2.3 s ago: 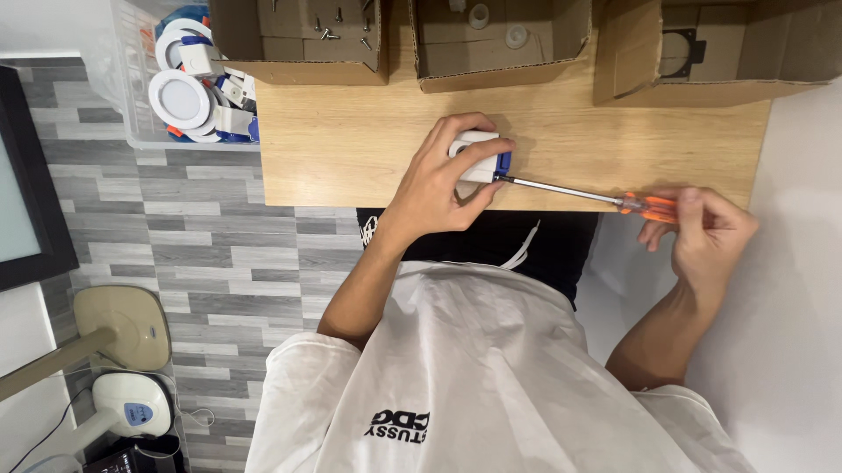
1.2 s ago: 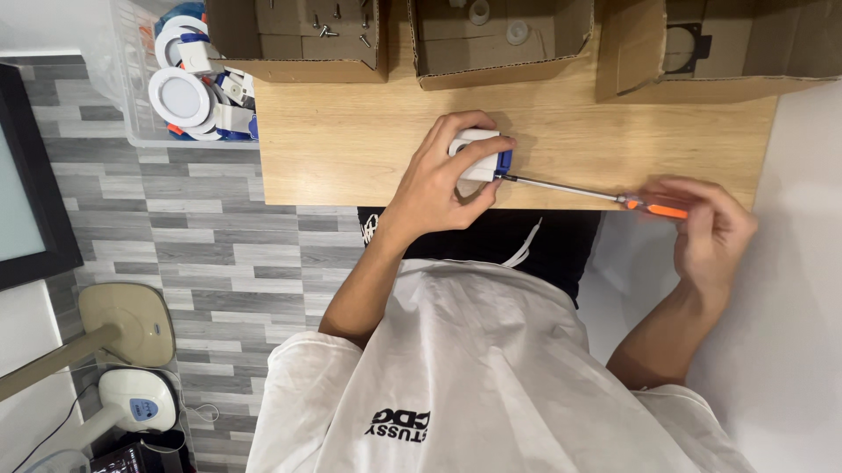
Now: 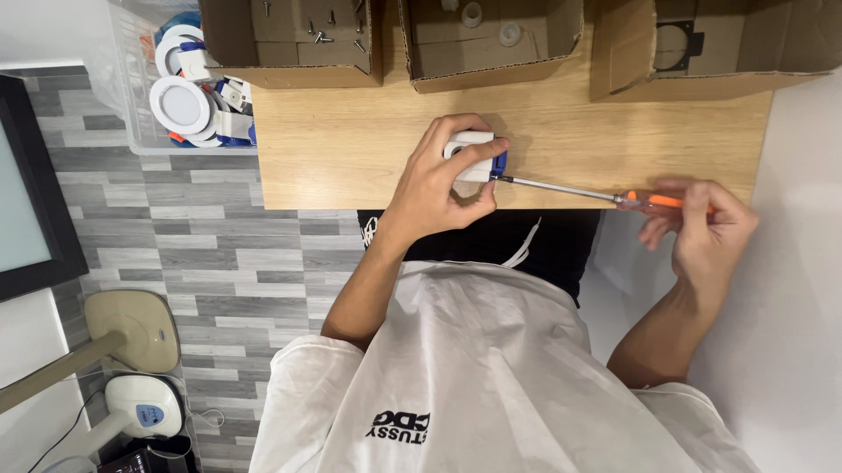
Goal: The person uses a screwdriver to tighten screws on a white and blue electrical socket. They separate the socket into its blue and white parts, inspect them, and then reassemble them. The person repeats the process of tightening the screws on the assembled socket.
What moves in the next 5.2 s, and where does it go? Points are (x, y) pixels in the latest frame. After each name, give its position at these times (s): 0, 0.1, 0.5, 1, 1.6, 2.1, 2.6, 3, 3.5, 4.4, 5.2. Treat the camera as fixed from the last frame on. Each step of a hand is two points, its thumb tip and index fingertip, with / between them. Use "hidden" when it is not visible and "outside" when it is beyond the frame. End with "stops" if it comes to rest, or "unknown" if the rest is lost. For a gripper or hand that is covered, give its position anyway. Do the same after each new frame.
orange-handled screwdriver: (613, 197) (613, 197) (614, 198) (624, 199) (628, 203) (643, 195) (647, 184) (625, 191) (616, 191) (610, 194) (607, 198)
left hand: (490, 180)/(505, 144) (489, 180)/(505, 144) (489, 178)/(505, 144) (498, 175)/(505, 145) (408, 115)/(396, 113) (417, 110)/(403, 103) (509, 186)/(490, 135) (498, 177)/(492, 153) (500, 180)/(501, 152) (507, 190)/(503, 157) (508, 191)/(502, 158)
right hand: (687, 181)/(659, 187) (676, 186)/(665, 193) (682, 194)/(666, 183) (679, 214)/(686, 206) (694, 219)/(699, 207) (704, 219)/(716, 203) (725, 200)/(725, 191) (707, 202)/(705, 194) (692, 199)/(688, 191) (669, 216)/(666, 192) (675, 181)/(654, 190)

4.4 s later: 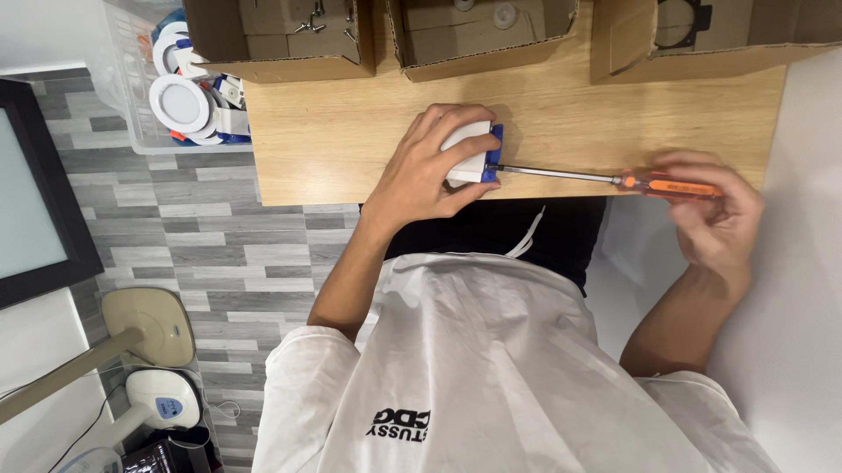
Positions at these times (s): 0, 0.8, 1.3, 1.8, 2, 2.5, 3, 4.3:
left hand: (502, 180)/(497, 146) (503, 180)/(496, 146) (505, 181)/(497, 145) (503, 181)/(495, 145) (504, 180)/(496, 146) (505, 180)/(497, 145) (491, 171)/(495, 144) (493, 165)/(494, 143)
right hand: (673, 201)/(670, 176) (680, 164)/(658, 175) (695, 170)/(662, 168) (679, 185)/(674, 172) (679, 168)/(665, 174) (689, 173)/(667, 165) (662, 202)/(686, 180) (672, 203)/(683, 199)

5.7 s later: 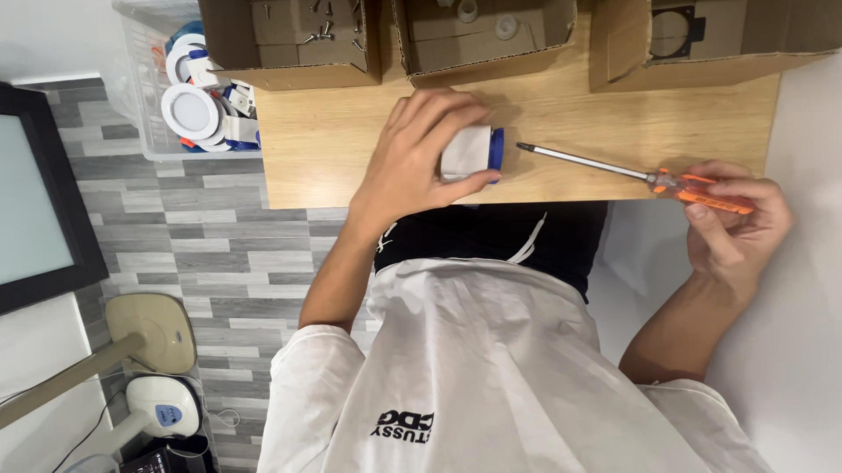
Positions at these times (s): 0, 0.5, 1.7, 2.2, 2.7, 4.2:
orange-handled screwdriver: (639, 175) (637, 176) (625, 193) stops
left hand: (501, 173)/(485, 117) (510, 176)/(492, 132) (504, 178)/(506, 162) stops
right hand: (692, 205)/(717, 191) (718, 189)/(725, 178) (710, 182)/(686, 192) (683, 204)/(693, 186) (706, 181)/(677, 182) (673, 208)/(694, 193)

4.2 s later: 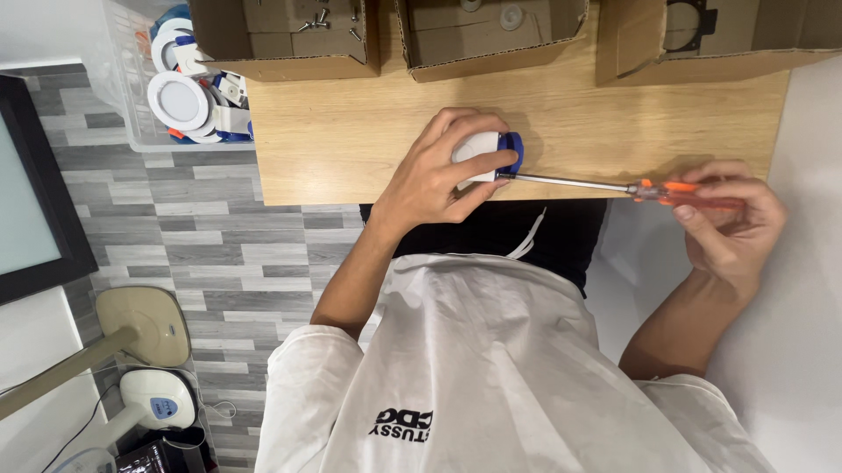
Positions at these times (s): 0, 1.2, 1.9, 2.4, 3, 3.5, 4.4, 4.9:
orange-handled screwdriver: (625, 188) (629, 189) (625, 189) (625, 190) (629, 189) (627, 190) (630, 187) (642, 190)
right hand: (679, 207)/(701, 191) (683, 206)/(703, 187) (674, 210)/(695, 190) (678, 204)/(691, 192) (685, 200)/(695, 186) (693, 189)/(687, 181) (685, 203)/(705, 192) (701, 211)/(726, 208)

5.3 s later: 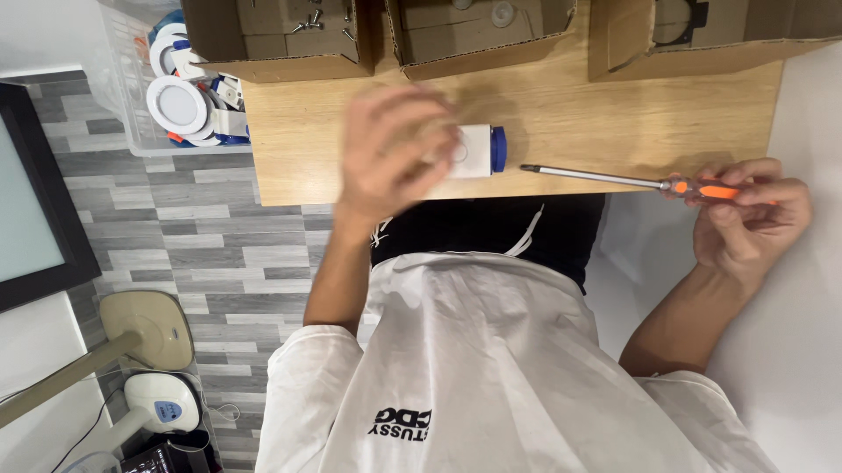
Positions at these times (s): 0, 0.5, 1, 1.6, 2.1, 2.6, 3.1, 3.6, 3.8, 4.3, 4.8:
orange-handled screwdriver: (653, 184) (662, 178) (654, 172) (636, 176) (627, 180) (619, 185) stops
left hand: (464, 144)/(450, 137) (398, 97)/(388, 75) (512, 174)/(493, 128) (497, 178)/(494, 154) (497, 177)/(500, 155) (493, 169)/(500, 156) stops
right hand: (717, 206)/(742, 203) (718, 204)/(748, 198) (741, 188)/(748, 173) (721, 184)/(726, 172) (708, 184)/(712, 172) (672, 193)/(685, 179) (699, 178)/(673, 172) (678, 205)/(705, 190) (702, 187)/(686, 171) (674, 201)/(699, 182) (679, 194)/(684, 178)

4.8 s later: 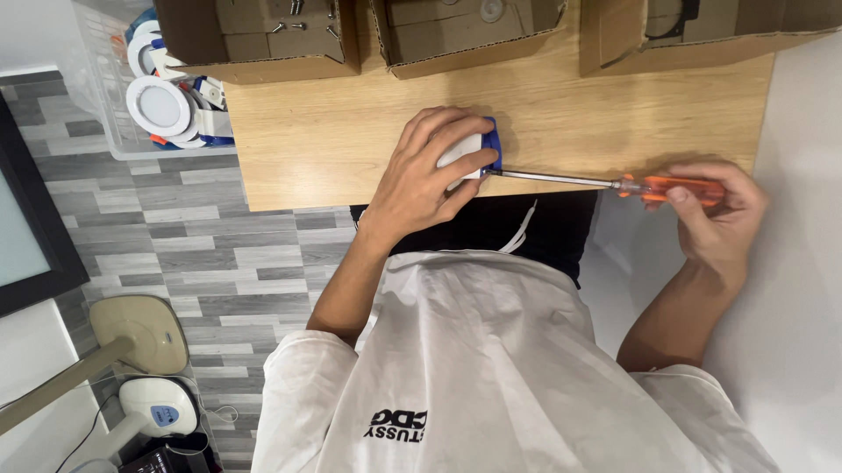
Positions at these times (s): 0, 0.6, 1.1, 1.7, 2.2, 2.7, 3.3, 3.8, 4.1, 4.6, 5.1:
orange-handled screwdriver: (610, 184) (609, 184) (611, 183) (612, 182) (616, 180) (612, 184) (618, 183) (629, 186) (635, 177) (640, 139) (607, 114)
left hand: (480, 168)/(493, 156) (480, 169)/(491, 157) (483, 169)/(492, 157) (489, 169)/(492, 157) (484, 172)/(491, 159) (485, 172)/(489, 159) (485, 170)/(490, 159) (496, 170)/(489, 157) (498, 165)/(490, 160) (292, 13)/(273, 10) (508, 191)/(502, 115)
right hand: (672, 189)/(677, 172) (671, 175)/(669, 168) (699, 179)/(668, 167) (691, 177)/(669, 163) (666, 196)/(692, 179) (673, 184)/(679, 174) (666, 201)/(690, 201) (678, 208)/(706, 212) (688, 198)/(717, 202) (687, 164)/(714, 170) (652, 132)/(669, 118)

